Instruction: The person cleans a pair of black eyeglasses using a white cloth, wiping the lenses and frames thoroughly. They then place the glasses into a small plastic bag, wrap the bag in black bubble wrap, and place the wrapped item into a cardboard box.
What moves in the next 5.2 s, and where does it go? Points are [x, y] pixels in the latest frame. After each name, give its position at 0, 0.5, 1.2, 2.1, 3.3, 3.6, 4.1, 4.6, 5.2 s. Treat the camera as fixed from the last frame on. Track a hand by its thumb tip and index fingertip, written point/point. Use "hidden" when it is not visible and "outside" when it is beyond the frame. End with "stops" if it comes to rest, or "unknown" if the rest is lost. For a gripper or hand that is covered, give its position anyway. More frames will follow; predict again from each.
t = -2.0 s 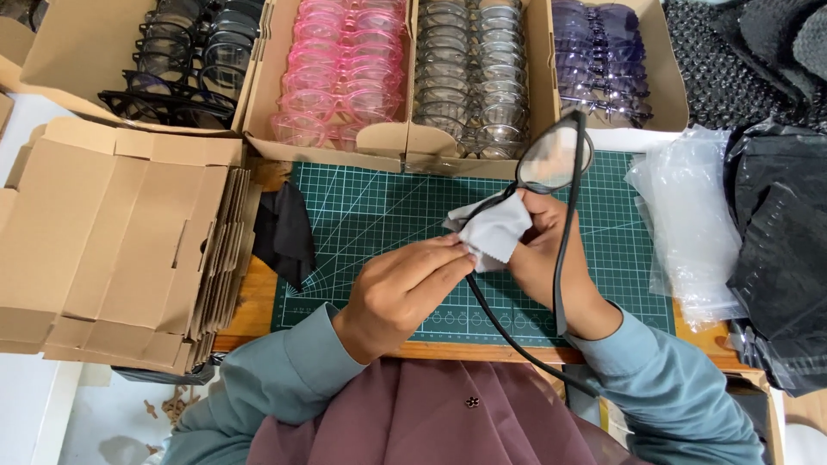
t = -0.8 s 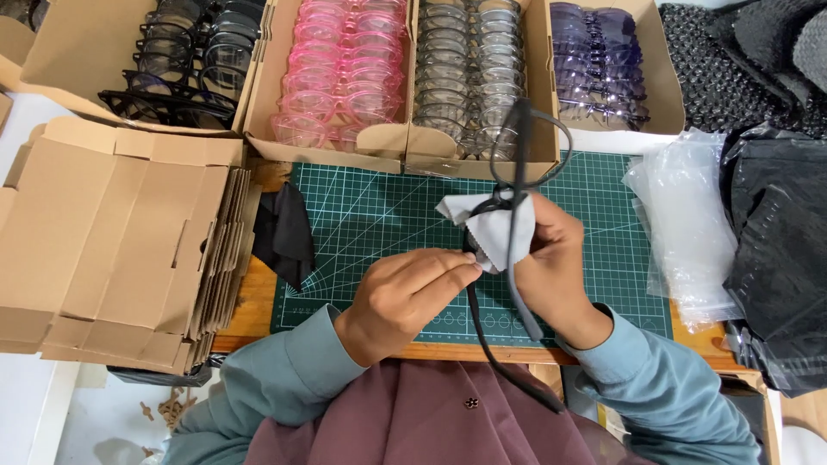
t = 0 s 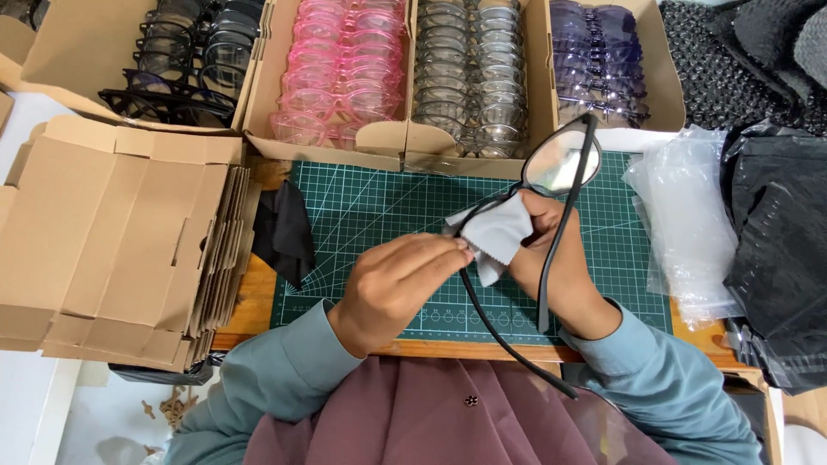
black eyeglasses: [516, 190] [515, 188] [507, 188] [503, 210] [496, 217] [499, 217] [495, 218] [489, 209] [499, 215]
white cleaning cloth: [494, 232] [493, 232] [501, 240] [589, 176] [572, 173] [576, 168] [549, 186] [655, 154] [461, 280]
left hand: [464, 254]/[476, 256] [459, 257]/[474, 258] [437, 240]/[450, 240] [441, 244]/[449, 231] [439, 242]/[449, 228] [440, 244]/[447, 229] [430, 243]/[435, 223] [431, 242]/[433, 220] [443, 251]/[441, 244]
right hand: [480, 222]/[481, 228] [474, 224]/[472, 233] [503, 240]/[505, 268] [577, 160]/[565, 202] [552, 154]/[539, 169] [561, 151]/[542, 163] [533, 189]/[518, 171] [661, 151]/[662, 111] [465, 311]/[456, 220]

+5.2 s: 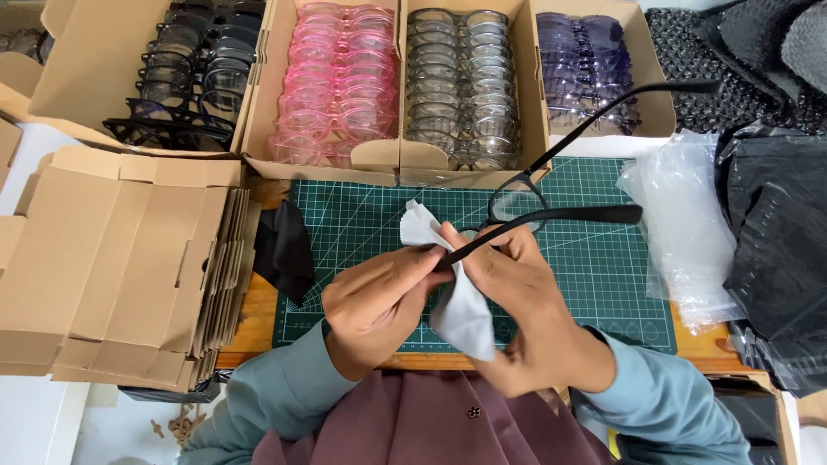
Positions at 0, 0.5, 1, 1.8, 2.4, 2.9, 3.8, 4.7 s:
black eyeglasses: [488, 225] [482, 219] [467, 222] [465, 227] [478, 245] [541, 255] [497, 268] [454, 291]
white cleaning cloth: [452, 291] [466, 280] [552, 253] [553, 258] [547, 294] [706, 229] [623, 208] [647, 203]
left hand: [437, 261]/[432, 255] [455, 272]/[460, 266] [473, 283]/[468, 267] [472, 280]/[467, 271] [478, 331]/[440, 270] [428, 253]/[445, 216] [377, 250]/[400, 212] [334, 285]/[336, 263]
right hand: [458, 321]/[446, 232] [468, 279]/[457, 242] [527, 262]/[549, 241] [541, 272]/[549, 262] [546, 303]/[519, 279] [700, 222]/[685, 200] [613, 216]/[576, 186] [641, 177]/[603, 211]

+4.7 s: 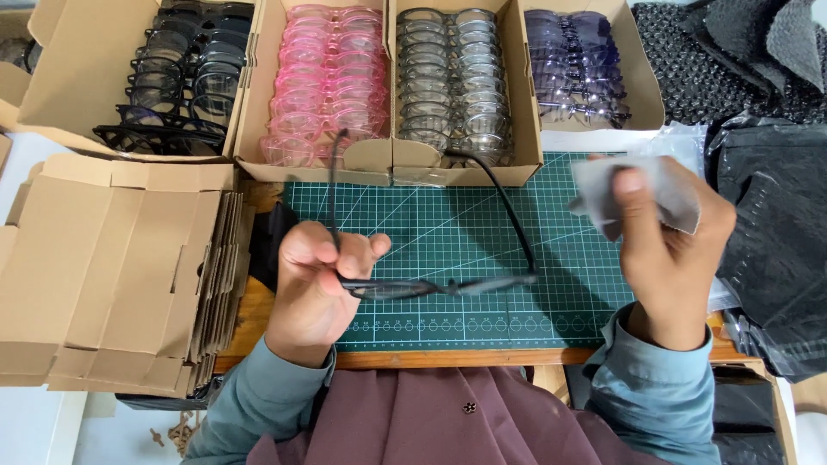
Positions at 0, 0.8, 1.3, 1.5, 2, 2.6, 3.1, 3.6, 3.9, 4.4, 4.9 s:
black eyeglasses: [446, 287] [438, 233] [441, 229] [449, 216] [456, 251] [482, 264] [521, 269] [525, 261] [538, 273] [529, 267] [528, 262]
white cleaning cloth: [633, 194] [523, 227] [528, 236] [532, 227] [550, 247] [562, 245] [574, 232] [571, 227] [591, 245] [580, 246] [590, 242]
left hand: [326, 284]/[327, 262] [313, 248]/[304, 231] [324, 239]/[318, 221] [333, 236]/[327, 222] [331, 251]/[329, 239] [360, 291]/[355, 276] [416, 301]/[402, 291] [420, 301]/[405, 289] [425, 306]/[413, 290] [420, 293]/[408, 279] [418, 286]/[406, 273]
right hand: [626, 168]/[592, 203] [548, 170]/[523, 248] [552, 289]/[496, 181] [555, 280]/[512, 155] [589, 313]/[656, 170] [535, 253]/[644, 194] [554, 258]/[717, 142] [550, 245]/[722, 136] [641, 230]/[763, 160] [632, 233]/[746, 155] [629, 228]/[737, 155]

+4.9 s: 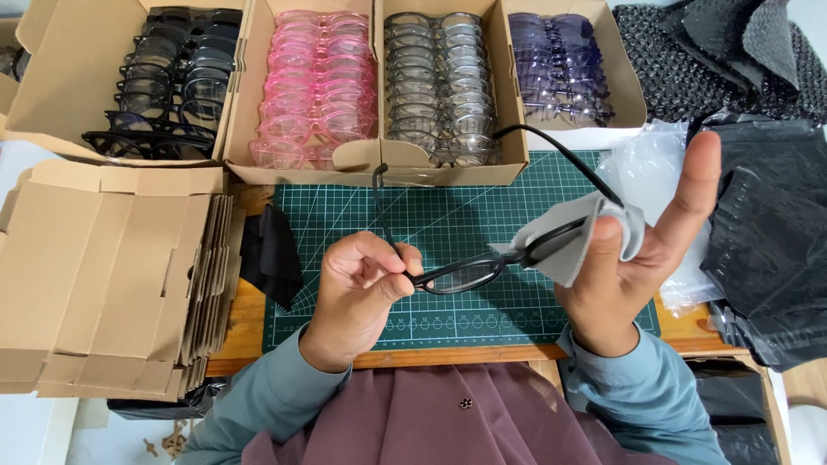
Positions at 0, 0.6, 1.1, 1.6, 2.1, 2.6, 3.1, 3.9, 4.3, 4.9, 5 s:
black eyeglasses: [513, 257] [513, 245] [496, 237] [483, 244] [495, 265] [503, 247] [453, 214] [481, 221] [505, 194] stops
white cleaning cloth: [572, 236] [557, 223] [554, 233] [527, 234] [516, 251] [509, 248] [482, 259] [488, 267] [513, 246] [513, 240] [505, 253]
left hand: [407, 284]/[395, 271] [406, 272]/[399, 262] [388, 266]/[382, 256] [375, 274]/[370, 265] [381, 288]/[372, 279] [394, 284]/[387, 273] [348, 262]/[335, 255] [386, 262]/[373, 255] [450, 275]/[433, 266] stops
right hand: [609, 222]/[708, 148] [614, 210]/[672, 136] [511, 240]/[656, 116] [510, 238]/[571, 117] [504, 285]/[551, 131] [486, 274]/[523, 138] [504, 287]/[451, 190] [477, 254]/[445, 177] [517, 201]/[502, 179] [499, 247]/[473, 240] [493, 256]/[468, 232]

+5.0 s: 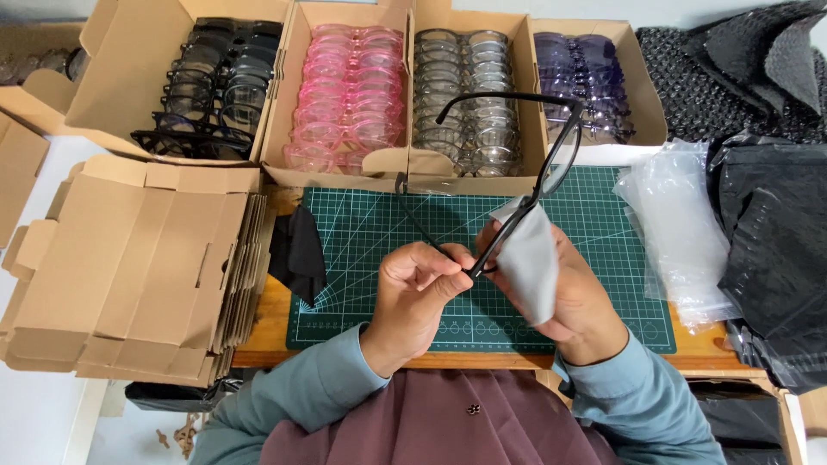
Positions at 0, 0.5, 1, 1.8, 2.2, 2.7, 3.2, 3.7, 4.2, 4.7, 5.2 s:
black eyeglasses: [531, 200] [510, 201] [547, 216] [556, 226] [559, 229] [565, 240] [566, 241] [552, 242] [583, 187] [563, 170] [554, 184]
white cleaning cloth: [527, 258] [504, 248] [519, 267] [515, 265] [514, 263] [516, 268] [514, 270] [504, 276] [541, 230] [517, 201] [510, 205]
left hand: [470, 277]/[458, 270] [453, 267]/[443, 261] [474, 280]/[460, 273] [471, 281]/[460, 274] [467, 272]/[458, 264] [458, 261]/[459, 250] [466, 273]/[464, 257] [452, 276]/[440, 255] [451, 241]/[466, 190] [469, 196]/[466, 150] [480, 200]/[472, 167]
right hand: [516, 260]/[492, 238] [494, 236]/[504, 234] [510, 268]/[499, 240] [490, 271]/[506, 269] [484, 267]/[503, 266] [479, 272]/[497, 255] [482, 285]/[506, 264] [483, 275]/[500, 266] [516, 221]/[518, 218] [507, 211]/[504, 174] [499, 213]/[505, 160]

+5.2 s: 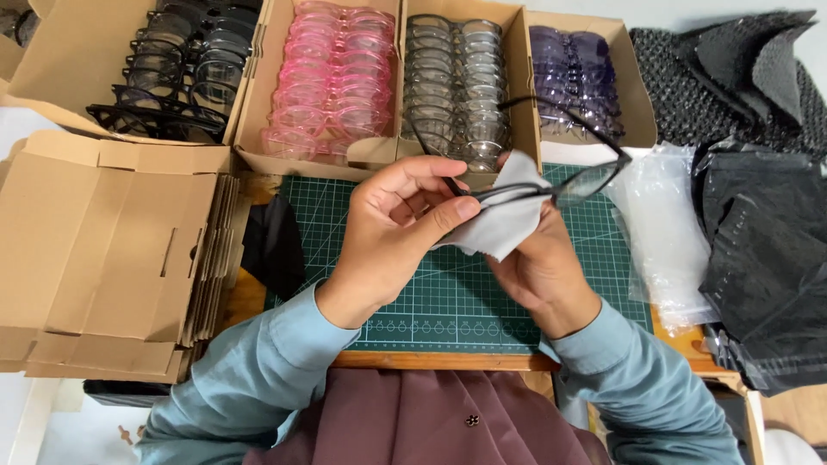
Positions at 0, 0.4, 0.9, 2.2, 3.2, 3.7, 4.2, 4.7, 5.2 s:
black eyeglasses: [549, 191] [558, 190] [554, 171] [549, 177] [500, 162] [498, 196] [472, 175] [460, 180] [468, 194]
white cleaning cloth: [501, 211] [512, 213] [504, 212] [509, 218] [543, 190] [628, 190] [534, 230] [538, 231] [542, 250]
left hand: [473, 206]/[465, 170] [479, 211]/[470, 176] [468, 205]/[453, 173] [456, 206]/[448, 165] [382, 176]/[385, 123] [405, 168]/[417, 132] [495, 227]/[500, 232] [491, 226]/[493, 230] [473, 223]/[488, 237]
right hand: [490, 218]/[497, 163] [496, 213]/[515, 142] [501, 215]/[516, 139] [510, 211]/[518, 132] [543, 217]/[551, 155] [649, 157]/[627, 69] [515, 210]/[611, 133] [523, 215]/[592, 112] [548, 228]/[626, 122]

